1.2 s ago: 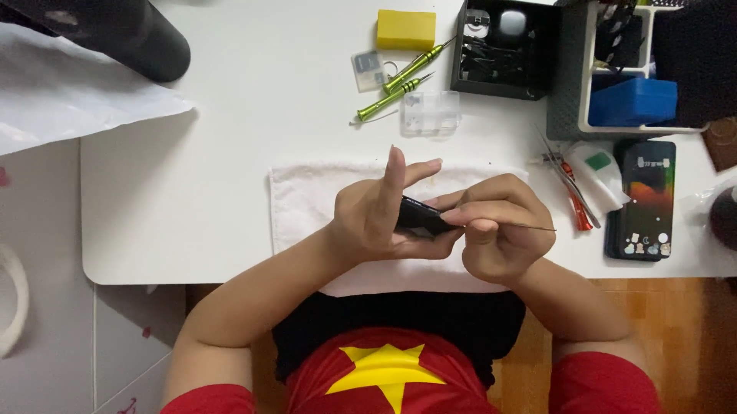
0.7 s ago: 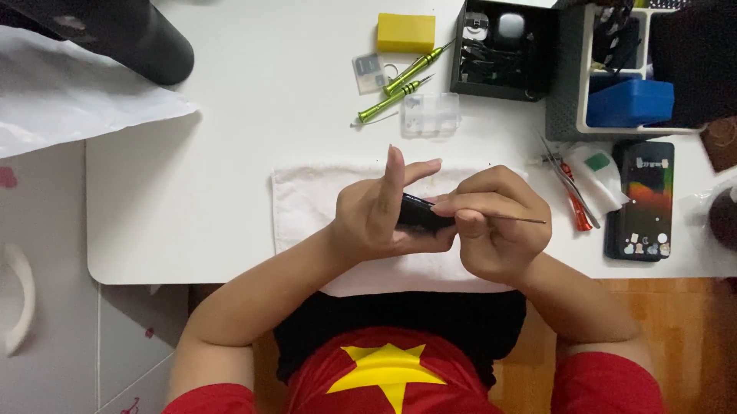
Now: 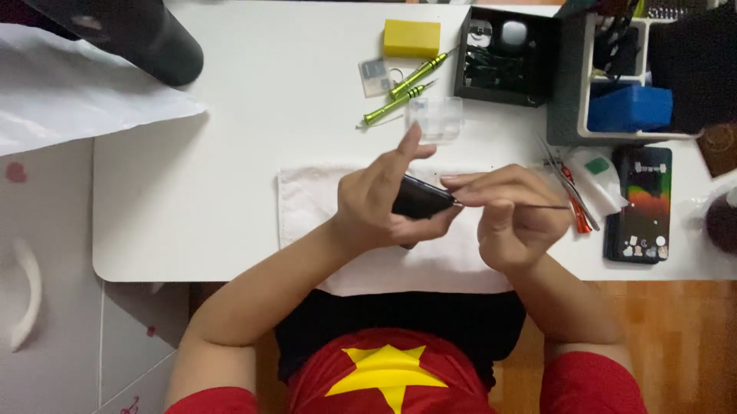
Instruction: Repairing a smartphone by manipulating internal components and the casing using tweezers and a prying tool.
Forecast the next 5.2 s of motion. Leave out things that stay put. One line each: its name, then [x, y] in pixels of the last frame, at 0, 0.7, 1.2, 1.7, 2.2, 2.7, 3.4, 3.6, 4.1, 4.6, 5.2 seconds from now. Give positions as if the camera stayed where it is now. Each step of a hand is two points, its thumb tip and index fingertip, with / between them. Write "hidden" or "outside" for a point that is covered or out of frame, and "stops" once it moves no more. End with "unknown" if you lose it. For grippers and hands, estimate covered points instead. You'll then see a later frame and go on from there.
black smartphone: [417, 201] [416, 200] [419, 200] [412, 196] [393, 181] [377, 161] [353, 142] [355, 146] [372, 157] [398, 124] [401, 131]
metal prying tool: [514, 206] [510, 206] [506, 206] [499, 189] [459, 191] [449, 195] [434, 213] [452, 196] [440, 215] [454, 202] [468, 199]
left hand: [461, 205]/[418, 130] [457, 204]/[413, 129] [454, 199]/[430, 143] [447, 182]/[427, 154] [411, 131]/[389, 126] [361, 97]/[356, 105] [303, 76]/[310, 86] [305, 76]/[317, 93] [364, 126]/[340, 87] [407, 153]/[362, 48] [401, 148]/[360, 67]
right hand: [503, 203]/[461, 200] [500, 207]/[461, 200] [493, 201]/[458, 196] [483, 182]/[453, 176] [440, 182]/[420, 174] [425, 185]/[408, 180] [412, 208]/[392, 205] [442, 187]/[417, 193] [406, 210]/[408, 190] [423, 193]/[424, 177] [435, 190]/[433, 170]

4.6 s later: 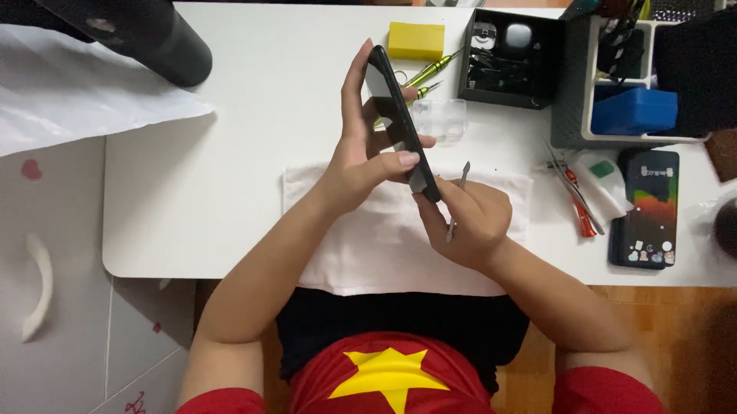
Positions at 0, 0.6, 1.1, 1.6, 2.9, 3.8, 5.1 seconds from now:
black smartphone: [402, 124] [405, 131] [436, 199] [433, 179] [425, 202] [417, 203] [405, 194]
metal prying tool: [457, 202] [471, 199] [508, 161] [499, 167] [492, 167] [488, 161] [513, 135]
left hand: [410, 153]/[367, 49] [404, 148]/[365, 68] [459, 226]/[478, 180] [468, 216]/[458, 154] [456, 198]/[441, 173] [450, 193]/[435, 168] [428, 168]/[438, 154]
right hand: [426, 193]/[427, 177] [438, 190]/[436, 170] [494, 158]/[469, 152] [456, 171]/[468, 131] [454, 178]/[450, 158] [457, 168]/[447, 147] [520, 124]/[522, 82]

